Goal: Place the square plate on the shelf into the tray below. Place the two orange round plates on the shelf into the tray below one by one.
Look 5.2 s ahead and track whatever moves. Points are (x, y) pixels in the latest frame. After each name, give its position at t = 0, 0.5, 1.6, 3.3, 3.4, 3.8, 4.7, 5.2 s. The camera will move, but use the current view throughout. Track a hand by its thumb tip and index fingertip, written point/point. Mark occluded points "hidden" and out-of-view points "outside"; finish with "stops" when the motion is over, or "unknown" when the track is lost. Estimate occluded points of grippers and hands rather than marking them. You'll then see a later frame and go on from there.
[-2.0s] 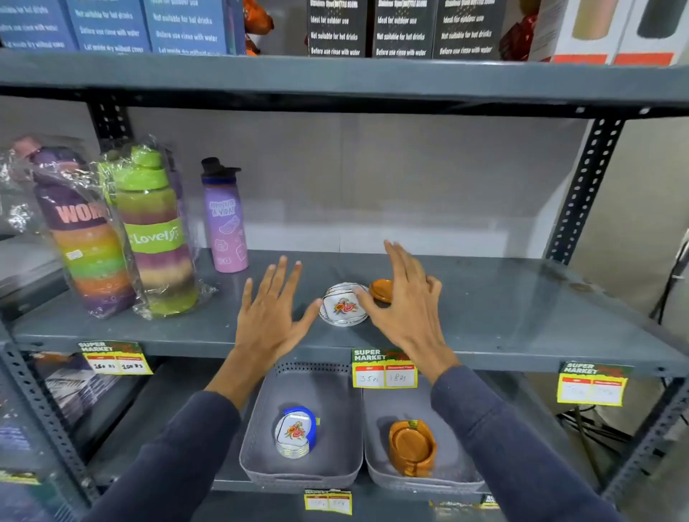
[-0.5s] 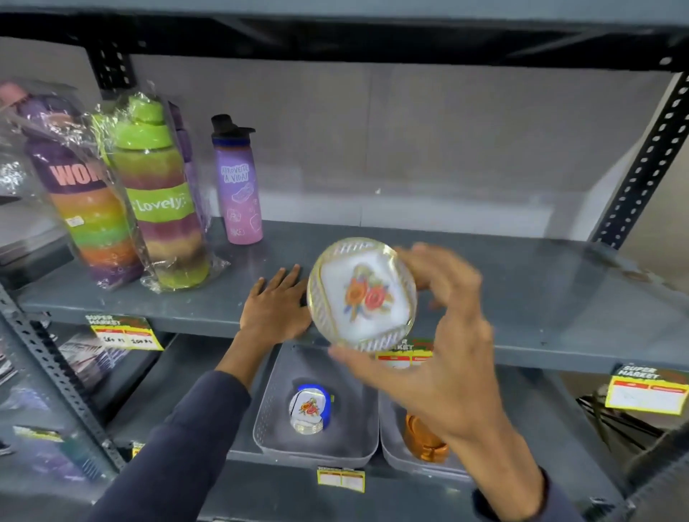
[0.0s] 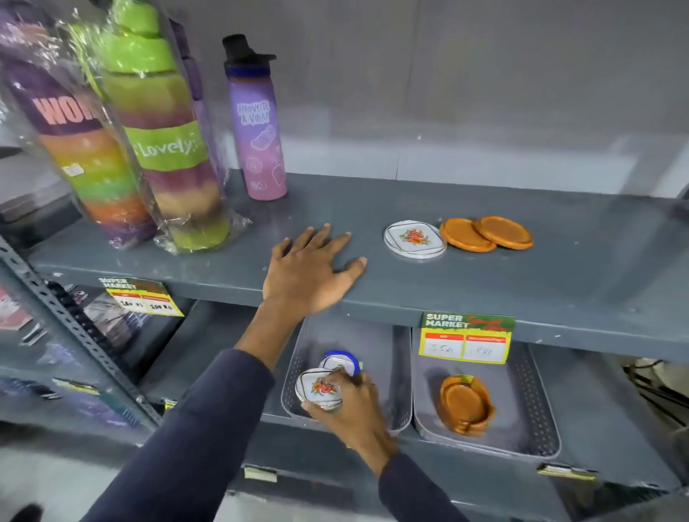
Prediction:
white floral square-pattern plate: (321, 389) (315, 382) (338, 373) stops
orange round plate: (504, 231) (504, 231) (504, 231) hidden outside (489, 436) (456, 402) (488, 410)
right hand: (303, 405)/(322, 382) (298, 398)/(320, 377) (384, 319)/(408, 291) unknown

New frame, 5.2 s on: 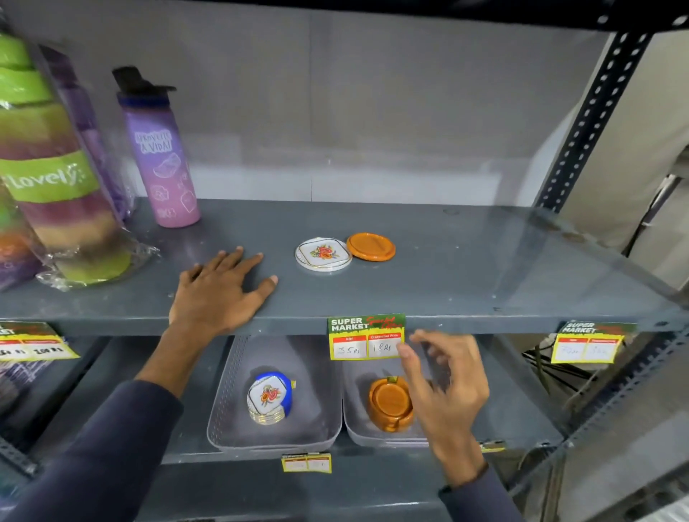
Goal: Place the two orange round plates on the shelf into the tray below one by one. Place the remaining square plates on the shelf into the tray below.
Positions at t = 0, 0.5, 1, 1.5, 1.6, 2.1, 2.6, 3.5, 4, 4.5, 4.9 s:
orange round plate: (370, 246) (370, 246) (364, 222) (385, 177) (386, 185) (372, 362) (391, 396) stops
white floral square-pattern plate: (323, 253) (323, 253) (323, 253) (323, 253) (323, 253) (323, 253) (323, 253) (323, 253) (323, 253) (323, 253) (319, 213)
right hand: (404, 342)/(418, 336) (343, 240)/(387, 201) (334, 237)/(385, 186) (315, 246)/(465, 103) (317, 259)/(474, 115) (339, 412)/(395, 326) (371, 407)/(402, 367) (377, 397)/(399, 367) (365, 269)/(415, 244) (298, 265)/(339, 222) (287, 260)/(369, 176)

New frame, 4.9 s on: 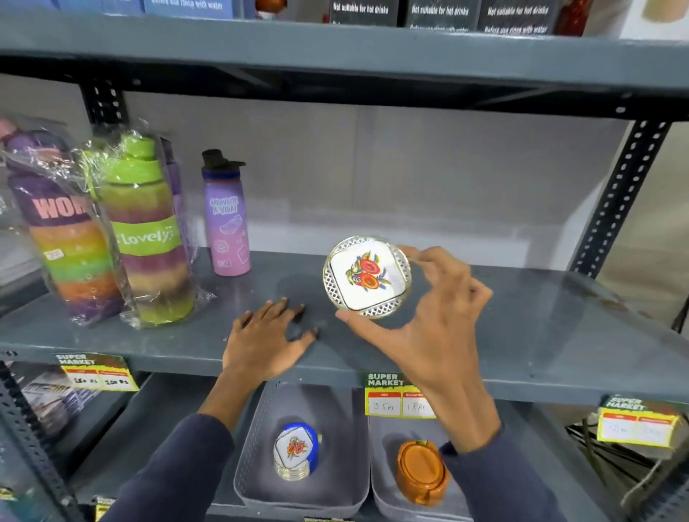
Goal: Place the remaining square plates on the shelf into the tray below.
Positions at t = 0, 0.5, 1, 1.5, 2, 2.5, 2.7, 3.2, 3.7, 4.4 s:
white floral square-pattern plate: (367, 277) (362, 311) (281, 471) (272, 453) (284, 448) (292, 442) (290, 439) (289, 435) (296, 438) (296, 438)
right hand: (341, 318)/(413, 250) (337, 375)/(421, 293) (262, 493)/(285, 462) (255, 471)/(280, 451) (275, 470)/(290, 445) (293, 465)/(297, 448) (284, 471)/(293, 445) (277, 458)/(302, 410) (282, 470)/(303, 410) (414, 503)/(415, 441)

